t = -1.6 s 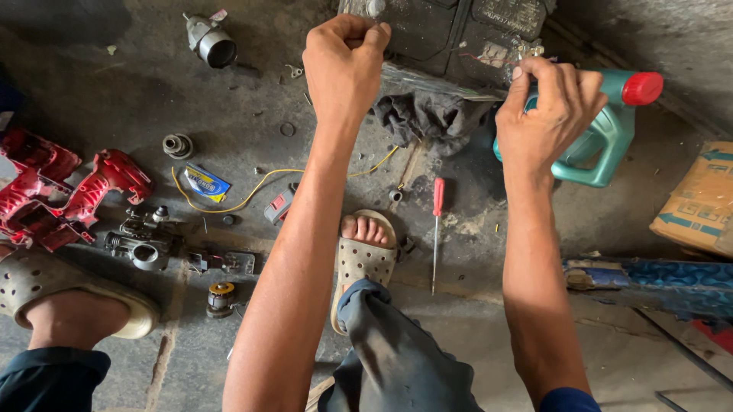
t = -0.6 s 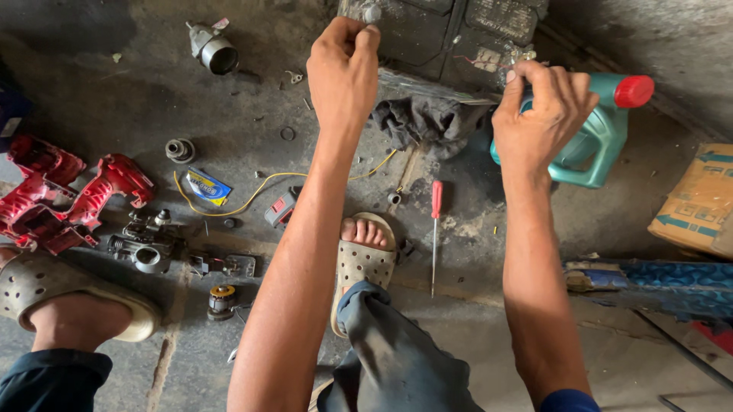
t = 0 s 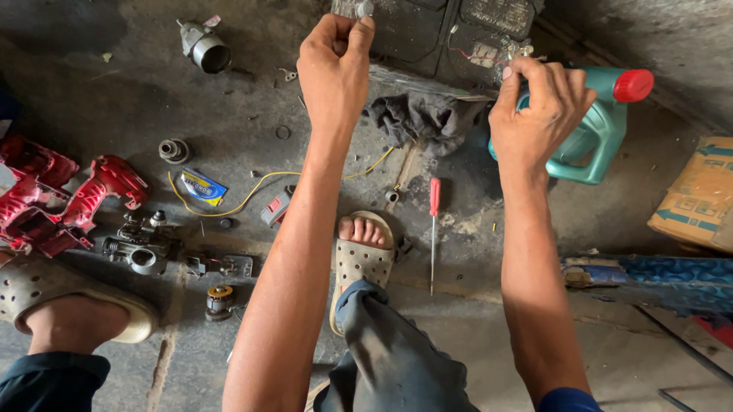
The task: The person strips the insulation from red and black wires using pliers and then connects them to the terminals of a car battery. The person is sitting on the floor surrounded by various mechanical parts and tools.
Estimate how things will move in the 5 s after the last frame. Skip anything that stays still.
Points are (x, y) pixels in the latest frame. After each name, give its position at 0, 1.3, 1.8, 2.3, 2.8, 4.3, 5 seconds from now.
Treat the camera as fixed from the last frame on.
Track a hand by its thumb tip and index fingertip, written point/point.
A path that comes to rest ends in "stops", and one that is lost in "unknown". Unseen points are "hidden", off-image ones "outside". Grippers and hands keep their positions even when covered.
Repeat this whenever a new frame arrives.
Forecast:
small bulb with red and black wires: (447, 48) (448, 52) (459, 31) (463, 29) (466, 32) (470, 84) (483, 302)
left hand: (363, 18)/(358, 42) (366, 23)/(359, 47) (368, 22)/(361, 40) (373, 20)/(369, 39) (374, 16)/(363, 55) (370, 56)/(362, 77) outside/(330, 401)
right hand: (510, 74)/(512, 72) (511, 75)/(515, 71) (536, 63)/(540, 57) (546, 55)/(545, 48) (542, 67)/(541, 56) (507, 116)/(512, 114) outside

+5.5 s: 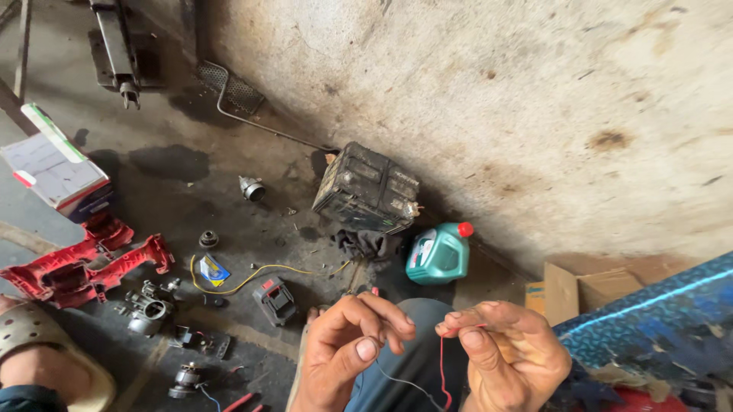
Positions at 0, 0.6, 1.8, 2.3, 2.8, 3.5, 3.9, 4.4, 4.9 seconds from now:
small bulb with red and black wires: (442, 383) (452, 407) hidden hidden hidden (386, 236) (375, 219) (370, 217) (369, 209)
left hand: (368, 345)/(374, 342) (372, 365)/(378, 356) (521, 318)/(509, 320) outside (410, 232)/(406, 231) (377, 207)/(379, 207) (352, 204)/(356, 204) (338, 206)/(344, 207) (338, 210)/(342, 208)
right hand: (473, 330)/(492, 307) (484, 338)/(478, 321) outside/(538, 411) (639, 379)/(635, 369) (438, 239)/(433, 236) (392, 224)/(386, 219) (393, 236)/(387, 228) (391, 226)/(390, 220) (386, 221)/(385, 216)

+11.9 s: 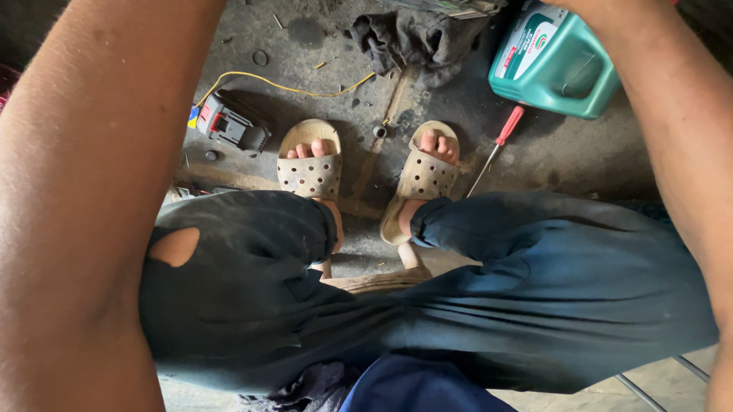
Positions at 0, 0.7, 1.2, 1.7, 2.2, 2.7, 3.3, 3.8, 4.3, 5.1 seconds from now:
small bulb with red and black wires: hidden hidden hidden hidden outside hidden (718, 319) (658, 406) (567, 348) (572, 336)

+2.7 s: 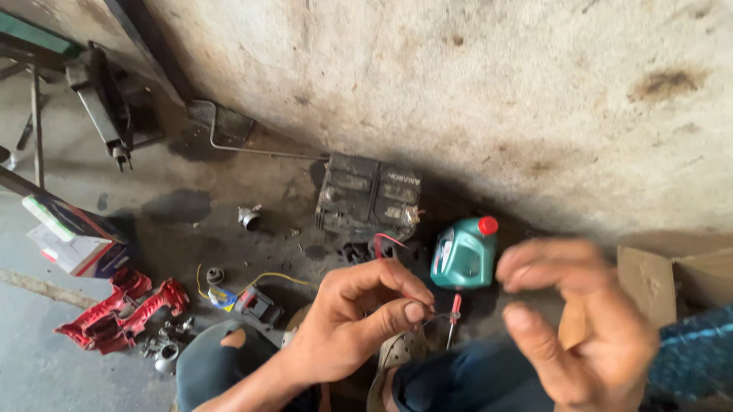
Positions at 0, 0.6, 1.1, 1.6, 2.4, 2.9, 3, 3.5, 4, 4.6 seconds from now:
small bulb with red and black wires: (401, 257) (412, 264) (435, 319) (412, 317) (416, 317) (416, 302) (416, 302) (419, 303) (449, 346) (468, 309)
left hand: (420, 313)/(425, 307) (438, 316)/(441, 311) (433, 330)/(444, 316) (453, 331)/(446, 322) (450, 329)/(449, 325) (450, 314)/(455, 317) (450, 313)/(455, 317) (452, 312)/(458, 329) (454, 330)/(448, 357) (457, 345)/(482, 367)
right hand: (502, 303)/(513, 269) (465, 324)/(483, 304) (477, 334)/(493, 315) (482, 335)/(489, 320) (474, 334)/(487, 314) (455, 326)/(478, 311) (457, 329)/(477, 312) (461, 335)/(467, 315) (453, 345)/(456, 322) (454, 361)/(448, 338)

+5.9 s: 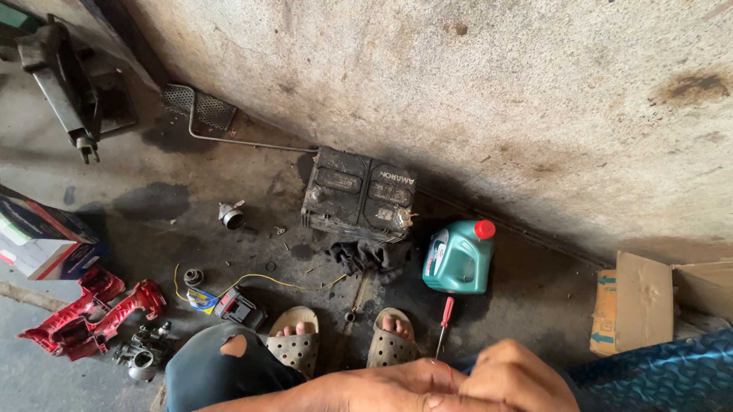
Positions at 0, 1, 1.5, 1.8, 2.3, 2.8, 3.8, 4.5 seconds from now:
small bulb with red and black wires: (444, 368) (513, 349) (501, 312) (512, 319) (490, 319) (506, 311) (417, 250) (432, 287)
left hand: (447, 383)/(470, 405) (454, 379)/(445, 371) (405, 332)/(398, 328) (387, 314)/(384, 311) (466, 374)/(457, 359) (419, 359)/(407, 351) (416, 272)/(423, 274) (430, 302)/(423, 304)
right hand: outside/(447, 391) (528, 310)/(530, 298) (533, 297)/(539, 286) (543, 291)/(551, 279) (526, 295)/(529, 277) (551, 270)/(548, 259) (432, 322)/(440, 312) (445, 288)/(446, 289)

